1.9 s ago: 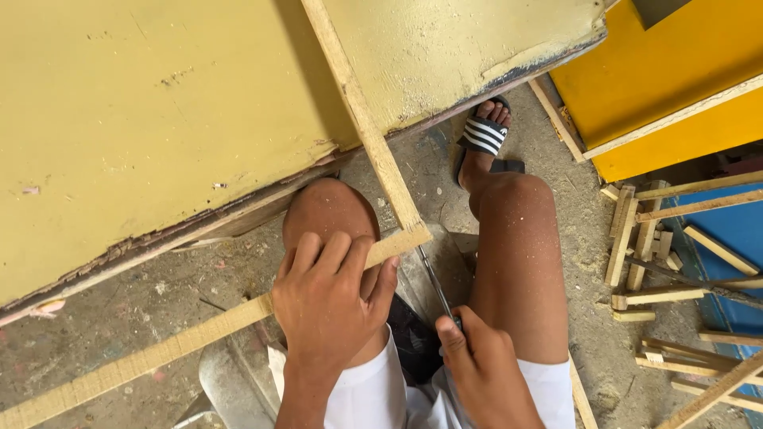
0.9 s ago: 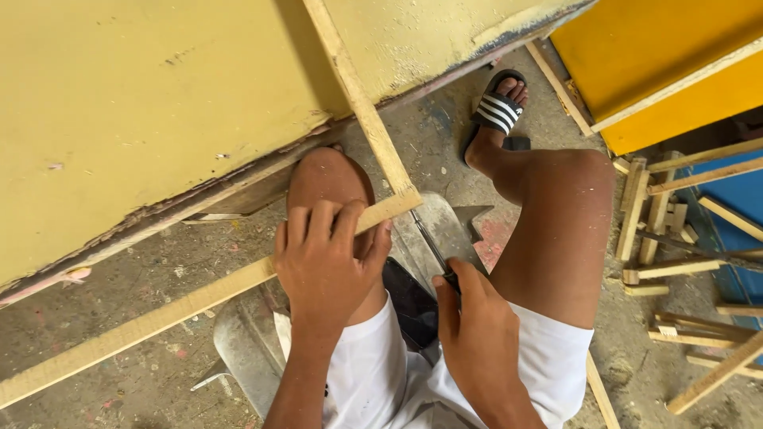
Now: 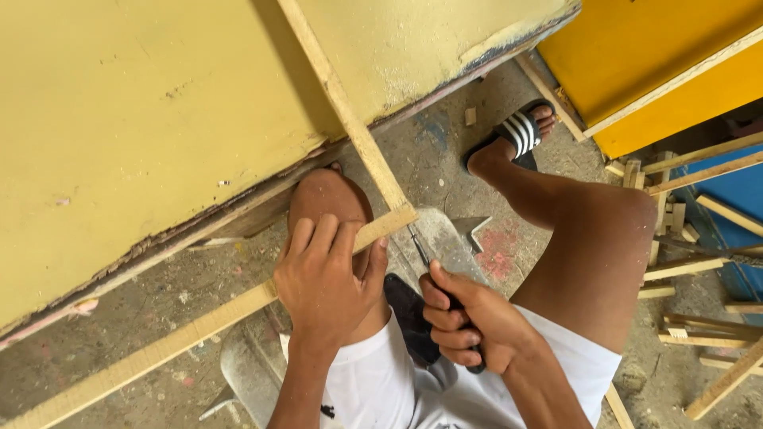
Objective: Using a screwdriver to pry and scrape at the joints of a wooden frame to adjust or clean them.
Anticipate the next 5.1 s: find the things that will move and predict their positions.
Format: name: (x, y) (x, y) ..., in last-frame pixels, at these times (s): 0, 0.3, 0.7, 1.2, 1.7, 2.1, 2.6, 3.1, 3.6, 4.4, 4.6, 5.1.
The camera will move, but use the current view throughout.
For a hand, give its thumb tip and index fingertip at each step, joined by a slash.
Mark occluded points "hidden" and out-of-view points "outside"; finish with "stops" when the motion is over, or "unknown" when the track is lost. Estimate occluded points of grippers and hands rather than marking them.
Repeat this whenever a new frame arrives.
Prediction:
black-handled screwdriver: (444, 292) (450, 295) (434, 258) (424, 253) (445, 301) (455, 301) (442, 309) (443, 304) (423, 326) (426, 344) (425, 345) (424, 333)
wooden frame: (399, 209) (401, 207) (403, 208) (402, 209) (401, 215) (404, 213) (404, 213) (401, 214) (388, 233) (393, 248) stops
left hand: (379, 234)/(358, 240) (380, 233)/(359, 234) (384, 233)/(363, 228) (379, 233)/(363, 239) (378, 233)/(365, 238) (439, 306)/(447, 324) (481, 337)/(475, 352) (475, 296)/(458, 345) (464, 318)/(442, 360) (427, 353)/(445, 363) (424, 353)/(447, 366) (417, 329)/(441, 362)
right hand: (427, 261)/(446, 302) (440, 256)/(440, 295) (429, 267)/(445, 286) (421, 245)/(437, 281) (422, 250)/(447, 279) (431, 256)/(429, 276) (449, 203)/(431, 236) (343, 135)/(353, 154) (335, 153)/(341, 174) (346, 164)/(343, 184) (349, 165)/(344, 185) (357, 164)/(344, 183)

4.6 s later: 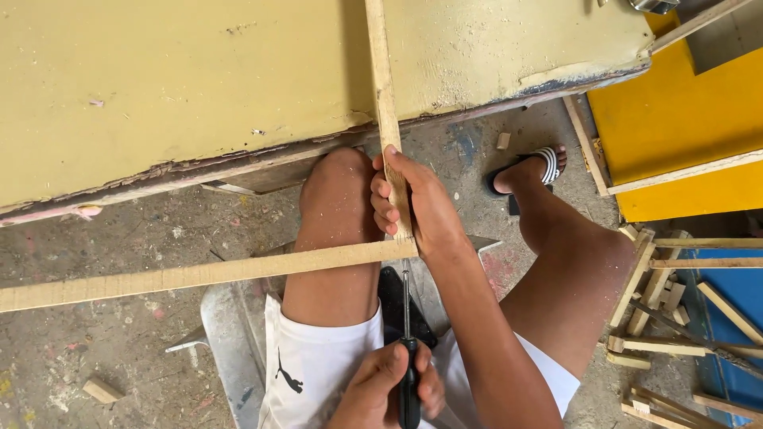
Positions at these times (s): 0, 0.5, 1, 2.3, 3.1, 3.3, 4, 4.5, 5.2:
black-handled screwdriver: (408, 343) (409, 332) (405, 332) (399, 336) (398, 348) (399, 350) (393, 337) (397, 352) (397, 335)
left hand: (405, 351)/(422, 370) (403, 326)/(416, 365) (416, 331)/(419, 354) (400, 329)/(402, 371) (391, 333)/(423, 364) (384, 347)/(414, 383) (401, 337)/(411, 381) (387, 348)/(432, 376) (398, 340)/(406, 373)
right hand: (387, 148)/(375, 167) (394, 149)/(375, 164) (407, 151)/(386, 166) (410, 160)/(385, 173) (408, 163)/(385, 175) stops

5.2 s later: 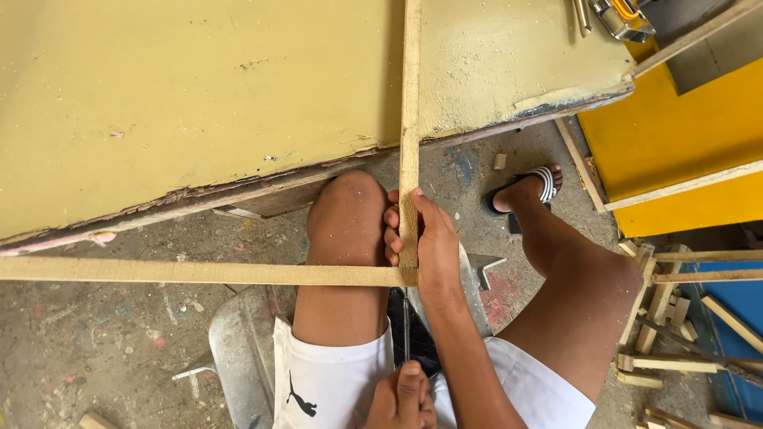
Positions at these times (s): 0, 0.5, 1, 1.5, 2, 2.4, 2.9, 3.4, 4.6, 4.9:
black-handled screwdriver: (408, 355) (411, 370) (406, 367) (398, 360) (407, 368) (407, 359) (408, 349) (401, 355) (393, 364) (400, 355)
left hand: (409, 360)/(417, 394) (397, 359)/(441, 400) (395, 366)/(414, 400) (412, 357)/(389, 356) (394, 369)/(438, 389) unknown

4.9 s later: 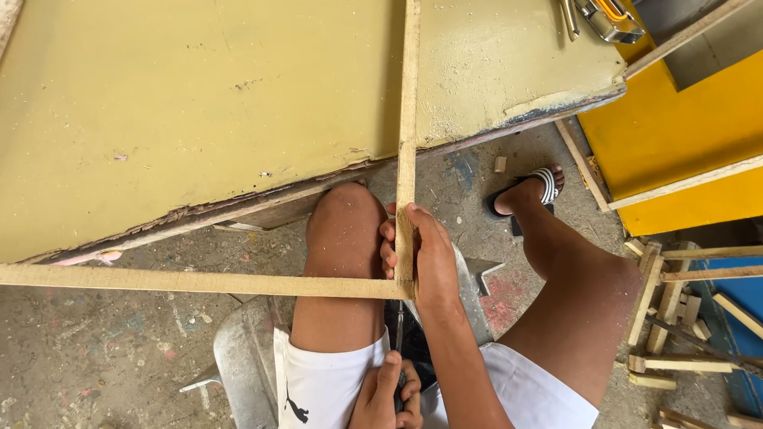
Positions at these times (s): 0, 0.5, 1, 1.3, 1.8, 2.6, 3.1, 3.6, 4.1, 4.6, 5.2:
black-handled screwdriver: (398, 367) (399, 349) (407, 371) (412, 374) (408, 377) (405, 367) (406, 369) (405, 372) (402, 373) stops
left hand: (390, 345)/(404, 389) (399, 348)/(407, 390) (401, 354)/(420, 366) (405, 356)/(419, 368) (398, 331)/(408, 328) (398, 330)/(407, 319) (404, 331)/(407, 320) (399, 327)/(405, 321) (400, 325)/(406, 320) (394, 325)/(398, 324) (410, 332)/(402, 324)
right hand: (410, 207)/(389, 211) (414, 207)/(390, 210) (448, 364)/(443, 368) (419, 425)/(426, 399) (410, 411)/(419, 399) (416, 334)/(424, 335) (415, 339)/(424, 340) (413, 334)/(419, 342) (412, 330)/(411, 330) (435, 310)/(434, 329) (424, 330)/(418, 331)

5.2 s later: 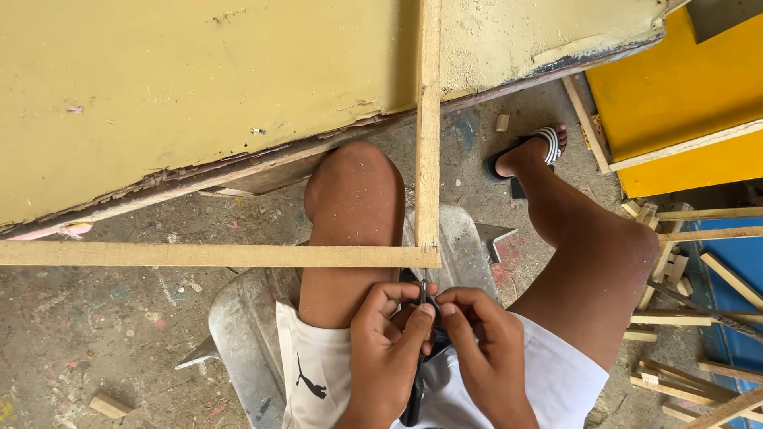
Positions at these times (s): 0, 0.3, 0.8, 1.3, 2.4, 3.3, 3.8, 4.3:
left hand: (429, 307)/(420, 299) (433, 306)/(419, 299) (420, 314)/(421, 300) (428, 306)/(434, 341) (429, 310)/(439, 331) (425, 316)/(454, 325) (431, 315)/(446, 335) (437, 314)/(450, 324)
right hand: (447, 306)/(439, 307) (433, 340)/(436, 320) (411, 389)/(420, 354) (407, 390)/(416, 363) (408, 393)/(417, 365) (415, 390)/(423, 357) (417, 389)/(425, 357) (422, 393)/(432, 378)

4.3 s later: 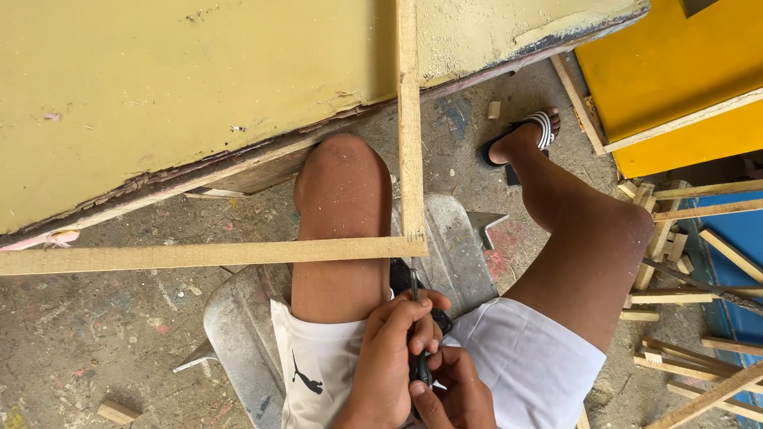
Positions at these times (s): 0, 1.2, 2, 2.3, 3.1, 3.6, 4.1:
black-handled screwdriver: (417, 350) (424, 339) (439, 347) (438, 346) (416, 348) (417, 344) (420, 342)
left hand: (425, 303)/(439, 312) (416, 292)/(421, 296) (431, 301)/(425, 312) (429, 302)/(426, 311) (412, 286)/(432, 296) (412, 305)/(434, 295) (417, 352)/(434, 348)
right hand: (416, 383)/(427, 367) (415, 379)/(433, 370) (446, 378)/(456, 379) (439, 377)/(451, 378) (405, 398)/(418, 383) (434, 372)/(397, 396) (423, 362)/(423, 399)

